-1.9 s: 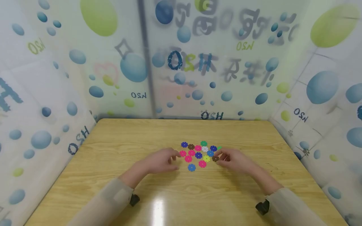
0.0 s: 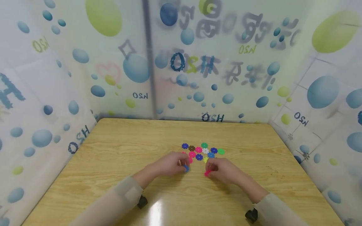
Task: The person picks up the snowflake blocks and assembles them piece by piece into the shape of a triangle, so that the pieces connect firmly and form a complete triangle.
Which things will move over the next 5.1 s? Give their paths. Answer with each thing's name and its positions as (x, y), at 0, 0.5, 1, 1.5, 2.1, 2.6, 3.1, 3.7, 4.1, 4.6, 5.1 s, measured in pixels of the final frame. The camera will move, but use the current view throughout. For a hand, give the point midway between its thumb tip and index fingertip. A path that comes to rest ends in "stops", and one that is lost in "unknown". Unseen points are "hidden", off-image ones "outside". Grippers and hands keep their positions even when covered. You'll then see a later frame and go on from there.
light blue snowflake block: (187, 168) (186, 157) (190, 157) (193, 157) (194, 157) (194, 159) (192, 158) (193, 159) (193, 161) (190, 159) (188, 158)
pink snowflake block: (208, 173) (206, 159) (200, 157) (199, 157) (199, 157) (200, 159) (198, 160) (199, 160) (199, 160) (196, 158) (196, 158)
left hand: (185, 168) (185, 155) (188, 154) (189, 155) (191, 154) (190, 156) (192, 159) (194, 160) (195, 162) (192, 162) (191, 161)
right hand: (204, 173) (203, 159) (200, 157) (198, 158) (198, 158) (198, 161) (198, 161) (198, 161) (198, 161) (211, 159) (215, 160)

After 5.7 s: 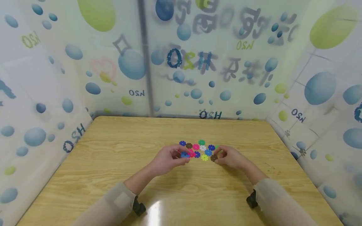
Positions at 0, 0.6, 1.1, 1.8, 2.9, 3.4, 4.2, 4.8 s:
brown snowflake block: (214, 158) (215, 159) (204, 157) (201, 159) (197, 162) (200, 158) (198, 161) (194, 159)
left hand: (187, 158) (186, 157) (187, 158) (189, 159) (189, 162) (190, 158) (196, 160) (192, 159)
right hand: (212, 159) (213, 158) (203, 156) (199, 156) (196, 159) (197, 154) (197, 157) (216, 148)

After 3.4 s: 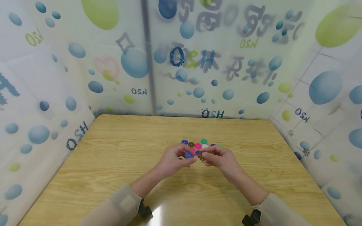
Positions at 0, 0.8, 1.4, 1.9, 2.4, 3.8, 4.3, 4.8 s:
brown snowflake block: (202, 158) (201, 160) (196, 158) stops
light green snowflake block: (221, 146) (221, 146) (221, 146) (221, 146) (220, 147) (211, 151) (203, 155) (200, 156)
right hand: (200, 153) (200, 156) (219, 147) (219, 145) (217, 147) (210, 151) (201, 155) (201, 158)

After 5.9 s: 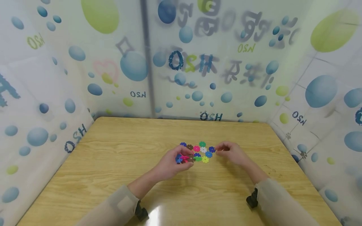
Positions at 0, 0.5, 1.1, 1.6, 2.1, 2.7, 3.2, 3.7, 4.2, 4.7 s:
dark blue snowflake block: (212, 149) (212, 149) (213, 149) (215, 149) (216, 151) (206, 161) stops
right hand: (213, 151) (210, 148) (211, 149) (212, 150) (214, 149) (205, 158) (204, 159) stops

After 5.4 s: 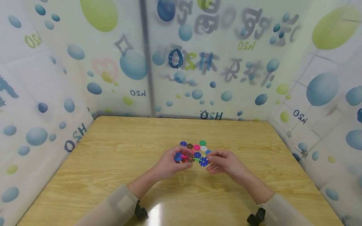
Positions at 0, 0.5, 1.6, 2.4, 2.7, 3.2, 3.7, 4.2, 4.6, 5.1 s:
light blue snowflake block: (178, 158) (177, 157) (178, 156) (181, 152) (184, 151) (186, 151) (189, 152) (191, 153) stops
brown snowflake block: (190, 160) (189, 160) (191, 159) (190, 160) (187, 159) (184, 159) (190, 162) (191, 167) stops
light green snowflake block: (196, 160) (196, 160) (198, 160) (193, 163) (189, 162) (190, 165) (190, 167) (191, 176) stops
dark blue snowflake block: (204, 162) (203, 161) (203, 163) (195, 165) (189, 164) (184, 162) (191, 170) (191, 183) stops
light blue snowflake block: (208, 153) (208, 153) (210, 153) (211, 152) (212, 153) (214, 153) (203, 150) (198, 152) (196, 152) (195, 154)
left hand: (190, 160) (189, 160) (186, 158) (182, 153) (184, 150) (183, 151) (186, 150) (187, 151) stops
right hand: (204, 158) (210, 150) (208, 152) (208, 152) (210, 153) (211, 152) (202, 151) (198, 153) (197, 154) (196, 156)

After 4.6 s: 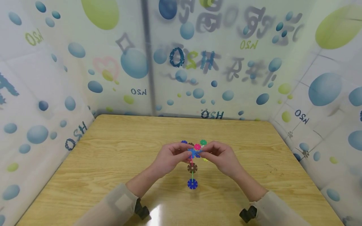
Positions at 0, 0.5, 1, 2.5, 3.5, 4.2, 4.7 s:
light blue snowflake block: (192, 153) (193, 154) (191, 152) (189, 149) (179, 144) stops
pink snowflake block: (191, 161) (191, 161) (188, 158) (190, 155) (183, 152) stops
brown snowflake block: (192, 168) (192, 168) (190, 162) (186, 159) (184, 157) (188, 156) (188, 156)
light green snowflake block: (192, 176) (192, 176) (190, 167) (186, 166) (189, 166) (193, 165) (193, 164)
dark blue snowflake block: (192, 184) (192, 181) (190, 170) (187, 162) hidden (199, 170) (200, 169)
light blue snowflake block: (197, 152) (197, 154) (196, 153) (182, 149) (186, 143) (187, 140) (187, 140)
left hand: (189, 151) (189, 152) (188, 151) (187, 149) (182, 144) stops
right hand: (198, 153) (197, 156) (196, 153) (193, 154) (187, 166) (192, 164) (192, 162)

